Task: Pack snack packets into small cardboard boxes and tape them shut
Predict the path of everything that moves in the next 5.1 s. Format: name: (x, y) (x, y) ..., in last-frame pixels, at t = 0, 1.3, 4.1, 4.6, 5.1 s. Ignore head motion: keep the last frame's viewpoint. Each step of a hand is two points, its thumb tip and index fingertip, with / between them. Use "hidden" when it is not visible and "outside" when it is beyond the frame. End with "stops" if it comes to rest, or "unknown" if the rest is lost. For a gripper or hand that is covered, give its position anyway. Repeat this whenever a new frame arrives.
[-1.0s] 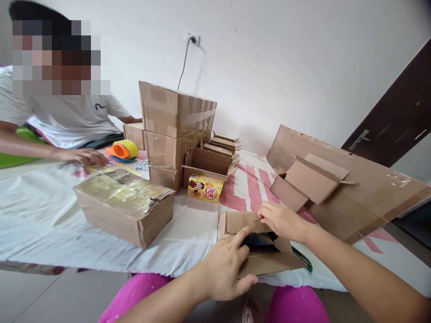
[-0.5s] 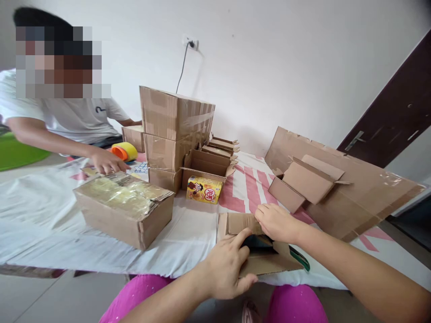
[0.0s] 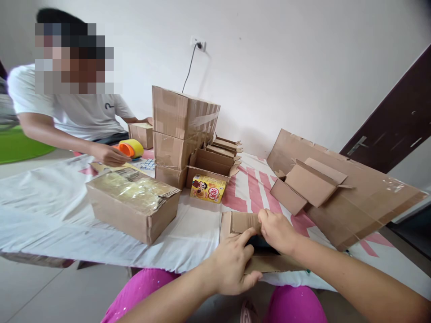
small open cardboard box: (256, 244) (258, 244) (266, 230) (268, 229) (263, 228)
left hand: (259, 280)/(250, 261) (260, 280)/(251, 259) (252, 248)/(249, 246) (251, 257)/(249, 237) (240, 235)/(248, 228)
right hand: (266, 222)/(261, 221) (258, 230)/(260, 231) unknown

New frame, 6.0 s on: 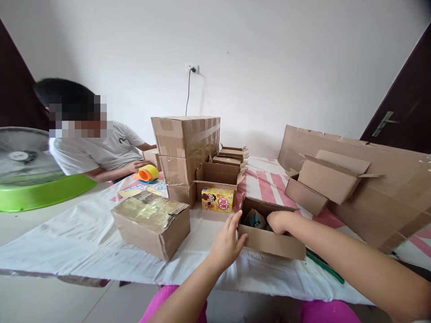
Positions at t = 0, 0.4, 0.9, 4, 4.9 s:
small open cardboard box: (269, 231) (267, 218) (232, 210) hidden (228, 197)
blue snack packet: (256, 220) (265, 200) (315, 215) (282, 243) (272, 241)
left hand: (243, 235)/(241, 213) (240, 239)/(245, 221) (203, 229)/(211, 212) unknown
right hand: (273, 235)/(272, 232) (280, 199)/(276, 198) (325, 214)/(321, 215) (289, 249)/(281, 248) (276, 255)/(271, 250)

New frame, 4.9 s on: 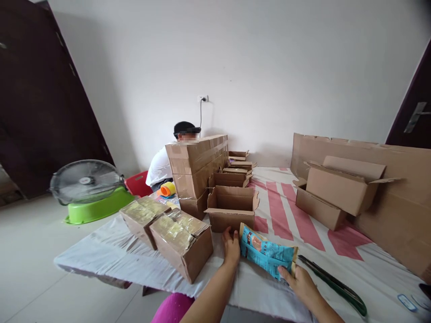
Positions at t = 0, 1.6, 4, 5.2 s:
blue snack packet: (267, 253) (267, 259) (223, 218) (223, 218)
small cardboard box with yellowish tape: (181, 243) (181, 243) hidden (274, 259)
left hand: (233, 232)/(230, 228) (270, 269)/(265, 252) unknown

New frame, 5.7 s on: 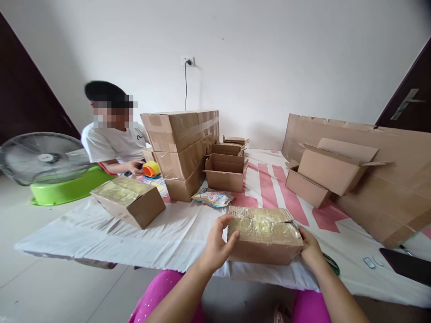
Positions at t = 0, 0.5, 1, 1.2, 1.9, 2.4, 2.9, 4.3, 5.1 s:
green utility knife: (330, 263) (310, 241) (250, 217) (241, 213) (275, 208) (258, 213) (276, 203) (320, 265) (320, 265)
left hand: (235, 232)/(231, 218) (233, 232)/(227, 215) (233, 233)/(229, 220) (233, 233)/(229, 220) (234, 232)/(230, 219) (234, 231)/(236, 218) (235, 231)/(242, 225) (241, 254)/(248, 238) (240, 256)/(248, 240)
right hand: (290, 232)/(288, 232) (316, 245)/(314, 241) (267, 222)/(262, 209) (259, 218)/(259, 218) (288, 212)/(288, 213) (271, 215)/(270, 217) (286, 206)/(287, 209) (270, 214)/(268, 208) (262, 204)/(266, 207)

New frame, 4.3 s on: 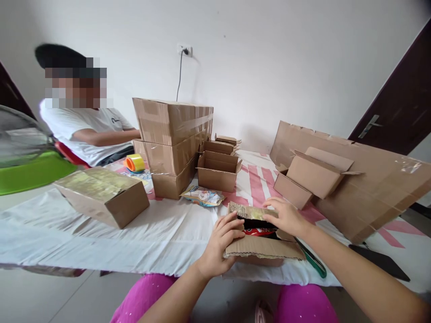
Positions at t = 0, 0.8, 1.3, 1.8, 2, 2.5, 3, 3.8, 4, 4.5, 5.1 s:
left hand: (239, 253)/(246, 237) (238, 255)/(247, 239) (239, 255)/(247, 242) (234, 230)/(232, 216) (234, 231)/(232, 216) (234, 231)/(233, 216) (234, 231)/(233, 216) (239, 226)/(246, 220) (246, 225)/(247, 219) (263, 232)/(260, 229) (259, 227)/(259, 229)
right hand: (266, 214)/(264, 209) (255, 204)/(258, 207) unknown

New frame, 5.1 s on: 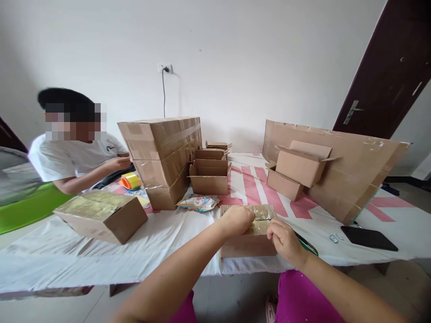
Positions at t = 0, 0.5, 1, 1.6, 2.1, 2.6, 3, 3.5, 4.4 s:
left hand: (248, 222)/(248, 224) (246, 225)/(248, 227) (247, 221)/(251, 224) (260, 279)/(265, 279) (250, 270)/(245, 267) (260, 288)/(250, 286) (252, 277)/(251, 281) (250, 221)/(260, 223) (257, 227)/(258, 228)
right hand: (277, 232)/(272, 240) (276, 232)/(271, 241) (276, 234)/(271, 245) (263, 272)/(262, 274) (255, 287)/(257, 265) (249, 301)/(238, 296) (279, 271)/(279, 278) (263, 240)/(269, 236) (263, 241)/(271, 240)

